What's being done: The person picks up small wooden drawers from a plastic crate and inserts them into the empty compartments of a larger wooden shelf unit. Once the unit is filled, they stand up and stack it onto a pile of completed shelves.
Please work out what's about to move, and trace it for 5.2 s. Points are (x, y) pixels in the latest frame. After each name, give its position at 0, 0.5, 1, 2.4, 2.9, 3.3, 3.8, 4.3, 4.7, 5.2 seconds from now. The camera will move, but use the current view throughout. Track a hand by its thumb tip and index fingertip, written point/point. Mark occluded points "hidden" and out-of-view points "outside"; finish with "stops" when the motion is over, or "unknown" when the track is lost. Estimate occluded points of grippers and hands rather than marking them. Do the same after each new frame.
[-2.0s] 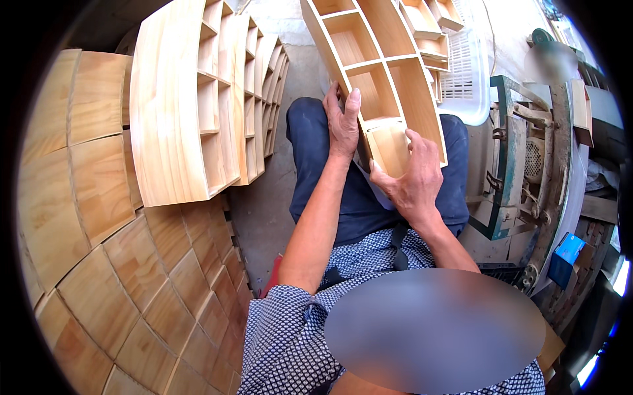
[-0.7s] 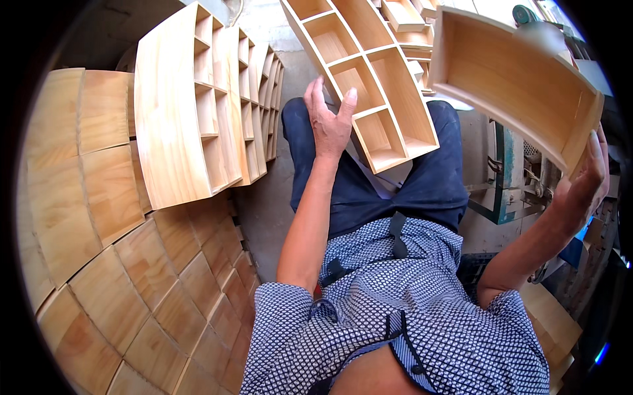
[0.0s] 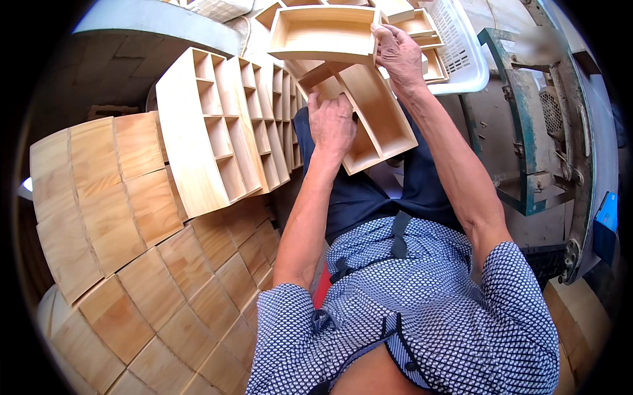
wooden shelf unit with six compartments: (341, 75) (336, 76) (333, 76) (333, 76) (336, 69) (337, 69) (336, 70) (334, 68) (331, 68) (306, 64)
small wooden drawer: (324, 35) (325, 37) (328, 34) (328, 34) (328, 34) (328, 34) (328, 34) (328, 34) (332, 31) (372, 69)
left hand: (344, 114)/(343, 105) (351, 117)/(346, 104) (349, 115)/(344, 109) (348, 110)/(346, 111) (345, 110)/(343, 109) (346, 109)/(344, 109) (346, 110)/(345, 108) (346, 109)/(345, 107) (346, 130)/(311, 113) (342, 142)/(315, 122)
right hand: (376, 27)/(374, 30) (369, 32)/(391, 25) (359, 110)/(355, 101) (357, 109)/(358, 106) (353, 105)/(355, 101) (355, 104)/(355, 102) (354, 104)/(357, 106) (355, 106)/(350, 95) (378, 28)/(389, 37) (420, 52)/(429, 37)

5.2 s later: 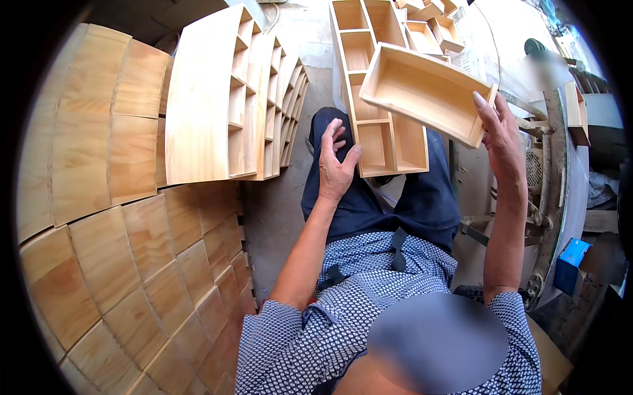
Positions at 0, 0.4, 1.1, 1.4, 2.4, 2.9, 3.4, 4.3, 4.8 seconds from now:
wooden shelf unit with six compartments: (369, 65) (377, 73) (374, 73) (373, 73) (377, 72) (381, 72) stops
small wooden drawer: (427, 94) (413, 159) (405, 136) (398, 144) (380, 143) (379, 146) (379, 154) stops
left hand: (362, 148)/(340, 121) (386, 193)/(382, 162) (380, 176)/(383, 164) (377, 182)/(375, 160) (374, 173)/(366, 163) (372, 174)/(358, 156) (374, 182)/(361, 152) (368, 187)/(358, 171) (366, 186)/(358, 176)
right hand: (475, 97)/(475, 87) (435, 152)/(455, 123) (390, 127)/(423, 90) (374, 142)/(411, 105) (361, 150)/(391, 119) (364, 150)/(393, 122) (391, 144)/(396, 140) (389, 150)/(395, 129) (388, 147)/(392, 125)

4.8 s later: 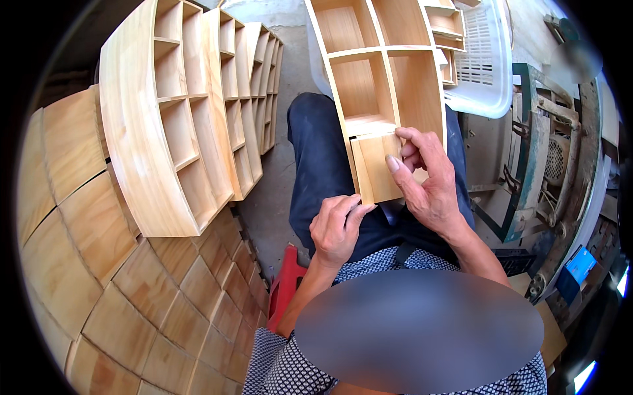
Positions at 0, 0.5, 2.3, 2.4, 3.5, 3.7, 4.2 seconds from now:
small wooden drawer: (379, 166) (377, 167) hidden hidden outside (346, 3) (339, 15)
left hand: (365, 203)/(355, 196) (366, 199)/(354, 182) unknown
right hand: (393, 163)/(398, 132) (391, 156)/(398, 132) (528, 154)/(508, 120) (520, 149)/(502, 120) (464, 150)/(452, 145) (461, 150)/(449, 146) (450, 147)/(440, 144)

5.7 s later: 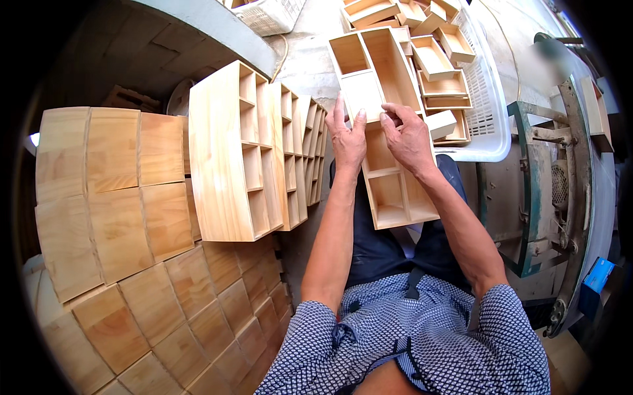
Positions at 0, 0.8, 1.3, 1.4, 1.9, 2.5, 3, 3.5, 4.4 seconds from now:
wooden shelf unit with six compartments: (386, 120) (384, 127) (377, 132) (378, 131) (389, 120) (389, 120) (391, 117) (392, 115) hidden
small wooden drawer: (432, 57) (432, 57) (432, 60) (438, 62) (434, 82) (376, 126) (351, 22) (349, 33) (342, 45)
left hand: (364, 113)/(336, 95) (368, 105)/(348, 96) (361, 106)/(343, 98) (361, 105)/(345, 97) (411, 119)/(393, 106) (364, 121)/(365, 105) (396, 158)/(356, 132) (393, 157)/(358, 135) unknown
right hand: (382, 116)/(383, 107) (441, 78)/(444, 90) (438, 72)/(441, 80) (446, 77)/(444, 83) (460, 135)/(472, 108) (405, 76)/(395, 60) outside (345, 15)/outside (341, 56)/(360, 34)

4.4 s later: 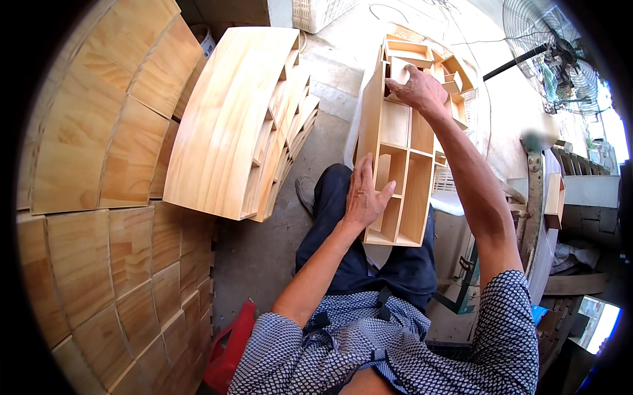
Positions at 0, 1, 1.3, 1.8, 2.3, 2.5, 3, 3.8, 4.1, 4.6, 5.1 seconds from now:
wooden shelf unit with six compartments: hidden (406, 151) (406, 151) (406, 150) (407, 151) (408, 151) (413, 153) (402, 151) (400, 156) (401, 157) (389, 156)
small wooden drawer: (395, 124) (395, 124) (395, 124) (395, 124) (395, 124) (395, 124) (391, 126) (385, 129) (386, 135) (387, 137) (374, 137)
small wooden drawer: (401, 75) (397, 78) (398, 78) (396, 79) (399, 77) (407, 71) (392, 116) (330, 123) (329, 136) (332, 135) (321, 138)
right hand: (388, 82)/(408, 73) (384, 85)/(408, 70) (385, 85)/(408, 71) (382, 87)/(405, 71) (387, 87)/(409, 79) (397, 67)/(419, 55) (440, 105)/(430, 90) (356, 95)/(380, 111) (360, 97)/(382, 114) (364, 101)/(384, 117) (349, 111)/(369, 114)

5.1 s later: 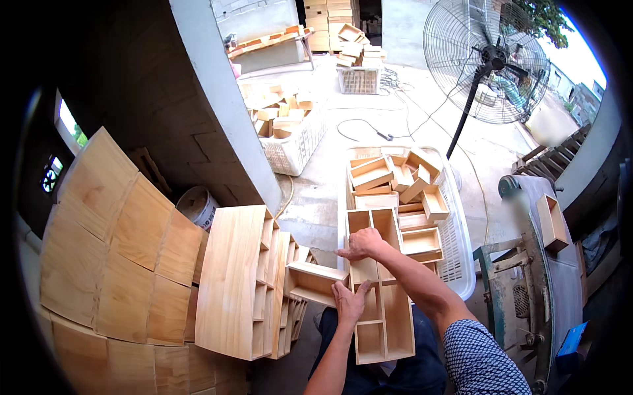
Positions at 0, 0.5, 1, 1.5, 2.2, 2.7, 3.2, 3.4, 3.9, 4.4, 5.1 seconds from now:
wooden shelf unit with six compartments: (379, 282) (385, 288) (384, 302) (387, 296) (387, 296) (387, 296) (393, 290) stops
small wooden drawer: (363, 270) (370, 276) (369, 289) (363, 282) stops
small wooden drawer: (316, 284) (322, 285) (320, 293) (324, 271) (405, 246) (403, 239) (374, 223) (374, 220) (374, 219) (373, 226) (369, 234)
left hand: (370, 282)/(343, 283) (378, 290)/(351, 288) (378, 301)/(351, 299) (359, 298)/(353, 297) (410, 296)/(405, 290) (397, 291)/(396, 281) (388, 296)/(355, 275) stops
right hand: (336, 255)/(357, 249) (345, 259)/(363, 254) (341, 272)/(362, 265) (348, 287)/(357, 250) (426, 215)/(438, 186) (430, 246)/(410, 178) (389, 241)/(376, 187) (388, 236)/(370, 186) (384, 235)/(369, 182) (383, 245)/(367, 198) (375, 255)/(373, 217)

